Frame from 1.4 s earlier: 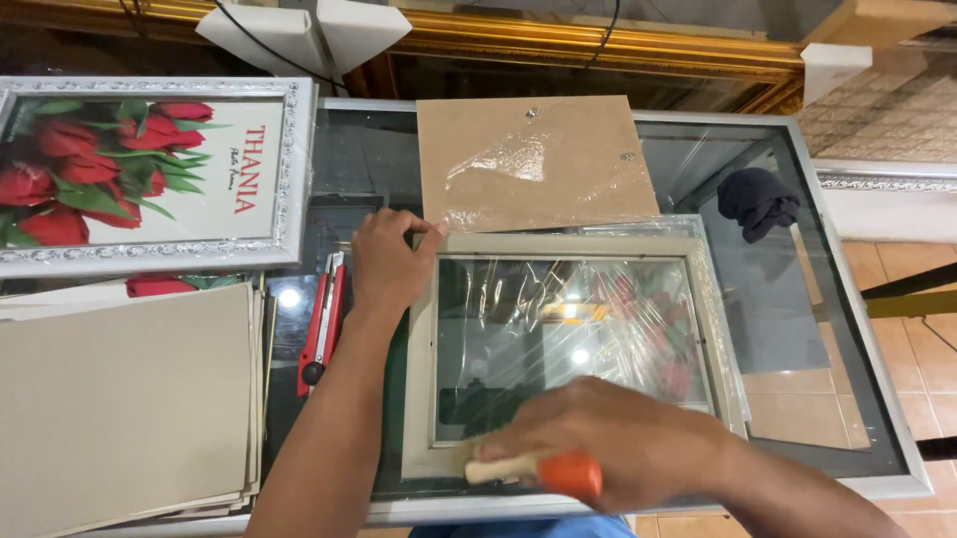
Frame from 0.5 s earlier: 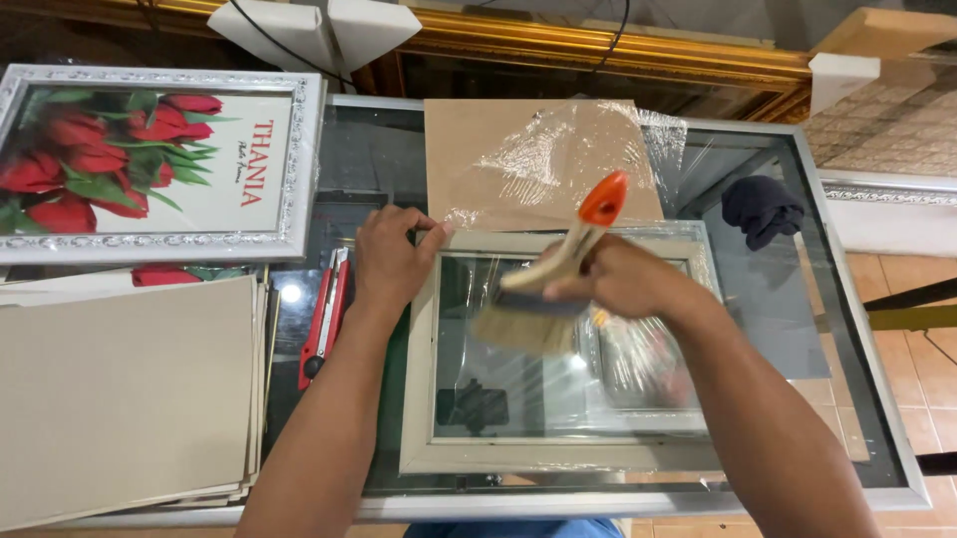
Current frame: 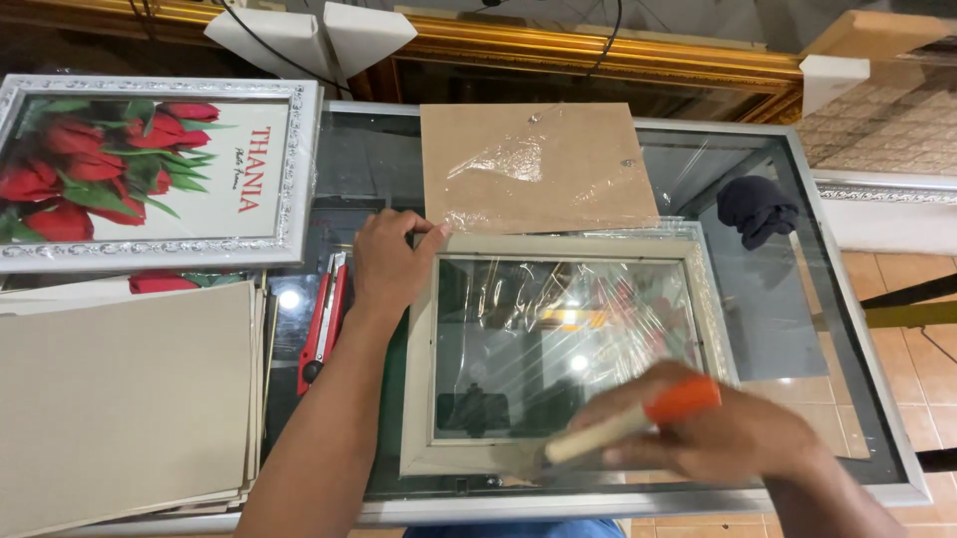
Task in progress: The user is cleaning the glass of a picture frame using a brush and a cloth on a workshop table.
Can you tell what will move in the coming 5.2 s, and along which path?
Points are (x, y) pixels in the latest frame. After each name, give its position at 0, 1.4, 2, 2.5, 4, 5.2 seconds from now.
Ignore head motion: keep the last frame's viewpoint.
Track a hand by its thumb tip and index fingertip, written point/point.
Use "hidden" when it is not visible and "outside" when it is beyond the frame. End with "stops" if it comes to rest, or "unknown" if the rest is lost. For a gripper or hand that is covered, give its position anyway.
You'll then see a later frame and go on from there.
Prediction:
wide paintbrush with orange-tipped handle: (598, 435) (654, 406) (771, 420) (541, 380) (654, 316) (682, 294)
right hand: (604, 439)/(570, 418) (673, 418)/(640, 401) (736, 431)/(711, 397) (523, 390)/(516, 345) (656, 313)/(648, 286) (688, 295)/(681, 273)

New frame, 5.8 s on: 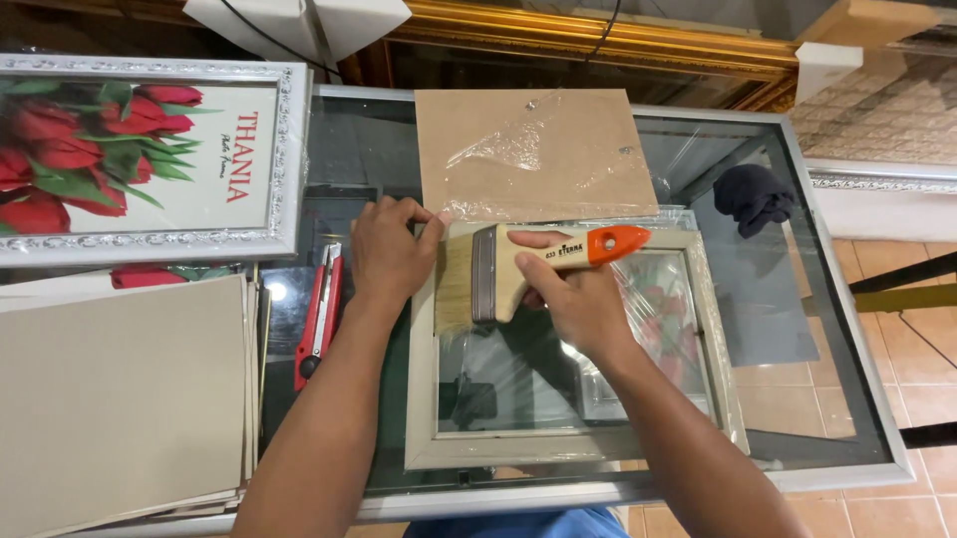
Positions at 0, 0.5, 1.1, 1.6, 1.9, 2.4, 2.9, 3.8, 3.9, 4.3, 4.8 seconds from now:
wide paintbrush with orange-tipped handle: (523, 266) (516, 278) (790, 257) (500, 292) (728, 281) (529, 283) (743, 258) (774, 396) (796, 450) (680, 365) (595, 304)
right hand: (522, 269)/(514, 244) (515, 277)/(503, 260) (790, 252)/(782, 237) (480, 307)/(492, 272) (707, 276)/(703, 269) (529, 301)/(513, 230) (724, 282)/(708, 231) (766, 407)/(736, 394) (793, 456)/(744, 436) (663, 388)/(634, 349) (594, 325)/(576, 294)

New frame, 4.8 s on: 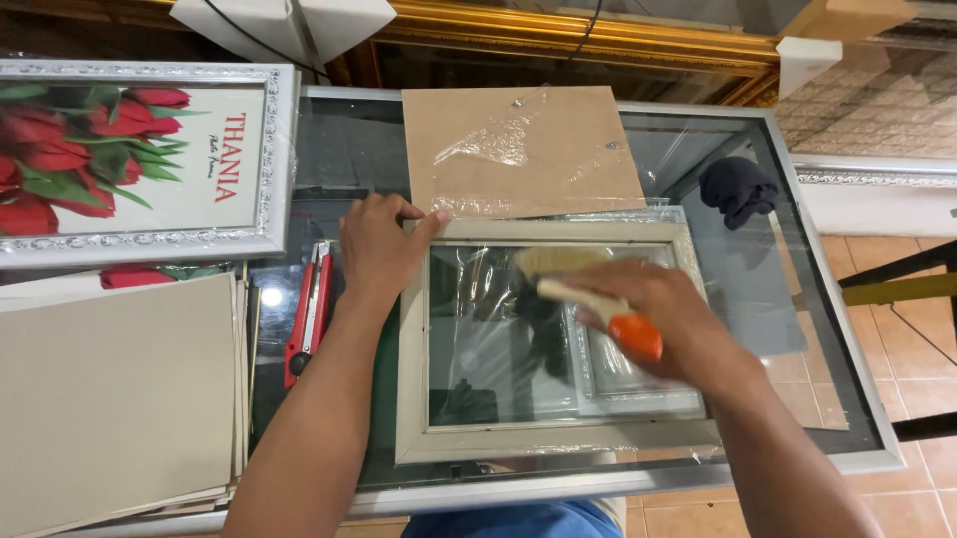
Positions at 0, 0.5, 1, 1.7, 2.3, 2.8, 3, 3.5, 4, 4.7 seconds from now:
wide paintbrush with orange-tipped handle: (580, 296) (521, 262) (472, 247) (502, 371) (695, 340) (667, 314) (789, 309) (587, 259) (768, 255) (804, 243)
left hand: (439, 215)/(419, 222) (441, 213)/(416, 227) (401, 208)/(398, 190) (432, 217)/(417, 223) (430, 218)/(415, 225) (428, 219)/(416, 223) (427, 215)/(415, 224) (425, 218)/(415, 222) (424, 220)/(417, 224) (438, 234)/(421, 229)
right hand: (579, 316)/(562, 286) (520, 287)/(512, 260) (473, 282)/(456, 256) (509, 377)/(491, 341) (673, 350)/(666, 310) (652, 317)/(641, 288) (758, 310)/(757, 292) (579, 261)/(571, 231) (759, 259)/(757, 234) (770, 250)/(792, 222)

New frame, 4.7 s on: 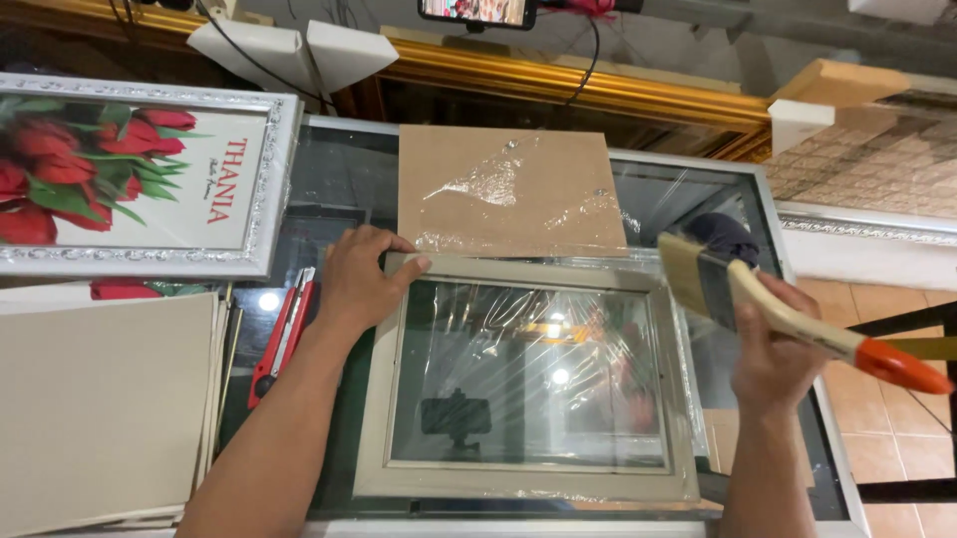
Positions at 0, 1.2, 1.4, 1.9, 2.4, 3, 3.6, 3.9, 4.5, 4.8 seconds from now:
wide paintbrush with orange-tipped handle: (775, 308) (612, 287) (532, 403) (495, 449) (445, 232) (425, 303) (616, 288) (396, 282) (615, 292) (415, 289)
left hand: (421, 268)/(405, 261) (422, 269)/(408, 263) (418, 270)/(408, 264) (412, 262)/(406, 253) (362, 237)/(379, 224) (438, 308)/(431, 270) (620, 289)/(626, 269) (404, 273)/(412, 255) (619, 291)/(623, 279) (430, 283)/(438, 264)
right hand: (742, 311)/(764, 285) (592, 311)/(593, 287) (533, 413)/(528, 401) (493, 459)/(490, 433) (424, 256)/(465, 255) (609, 279)/(607, 250) (675, 274)/(650, 260) (649, 279)/(640, 277) (683, 272)/(646, 272) (675, 267)/(644, 271)

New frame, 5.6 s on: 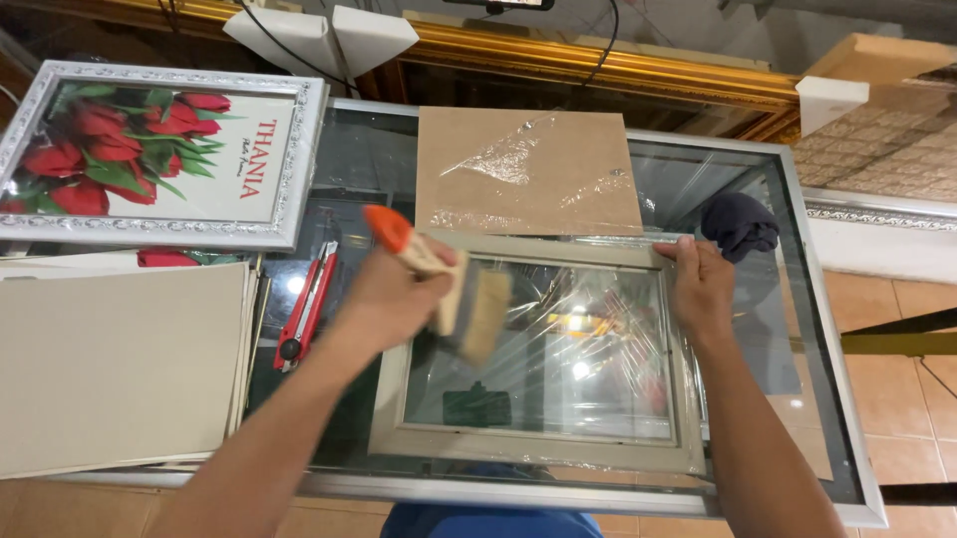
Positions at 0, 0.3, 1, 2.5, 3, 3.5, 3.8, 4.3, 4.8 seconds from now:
wide paintbrush with orange-tipped handle: (443, 284) (477, 291) (331, 314) (495, 368) (563, 356) (605, 334) (606, 195) (631, 233) (668, 305)
left hand: (448, 279)/(457, 266) (494, 298)/(502, 280) (357, 325)/(367, 302) (503, 368)/(510, 355) (571, 359)/(573, 349) (608, 347)/(613, 333) (611, 231)/(611, 225) (641, 256)/(645, 251) (692, 327)/(674, 309)

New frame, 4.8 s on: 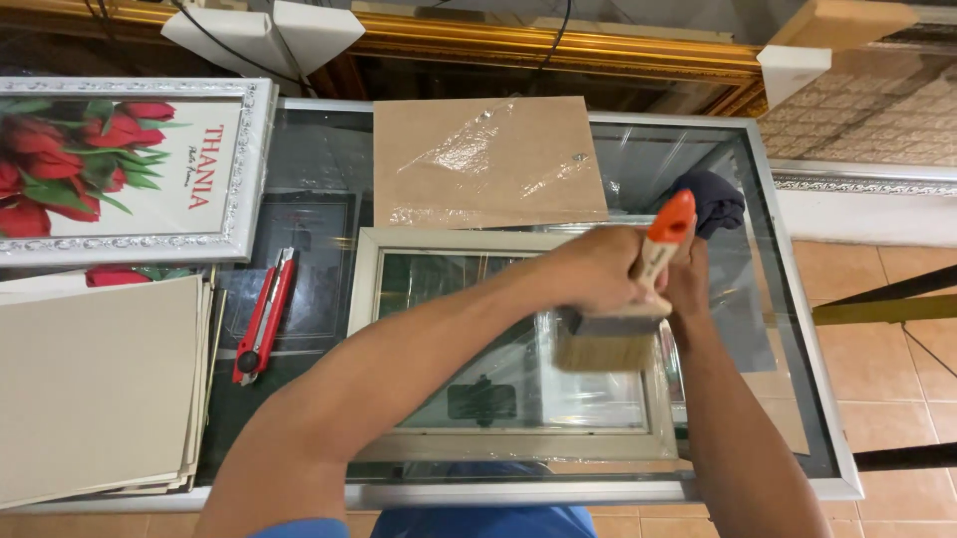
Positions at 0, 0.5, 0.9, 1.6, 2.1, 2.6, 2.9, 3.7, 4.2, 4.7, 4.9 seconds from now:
wide paintbrush with orange-tipped handle: (634, 293) (563, 229) (308, 211) (370, 281) (365, 375) (574, 403) (422, 392) (690, 240) (789, 375) (739, 366) (739, 366)
beige picture frame with glass: (507, 341) (515, 341) (515, 342) (525, 352) (522, 333) (511, 332) (518, 336) (510, 339) (508, 343) (513, 344) (516, 344)
left hand: (657, 314)/(641, 296) (560, 218)/(562, 208) (325, 216)/(323, 201) (382, 306)/(383, 298) (368, 412)/(372, 405) (567, 419)/(557, 397) (428, 399)/(421, 381) (389, 246)/(394, 225) (381, 254)/(386, 233) stops
right hand: (662, 238)/(637, 243) (682, 217)/(637, 228) (657, 220)/(632, 231) (604, 257)/(630, 242) (608, 252)/(639, 241) (611, 251)/(640, 241) (611, 252)/(643, 241) (657, 261)/(670, 240) (791, 390)/(795, 358) (690, 242)/(738, 191) (699, 219)/(729, 192)

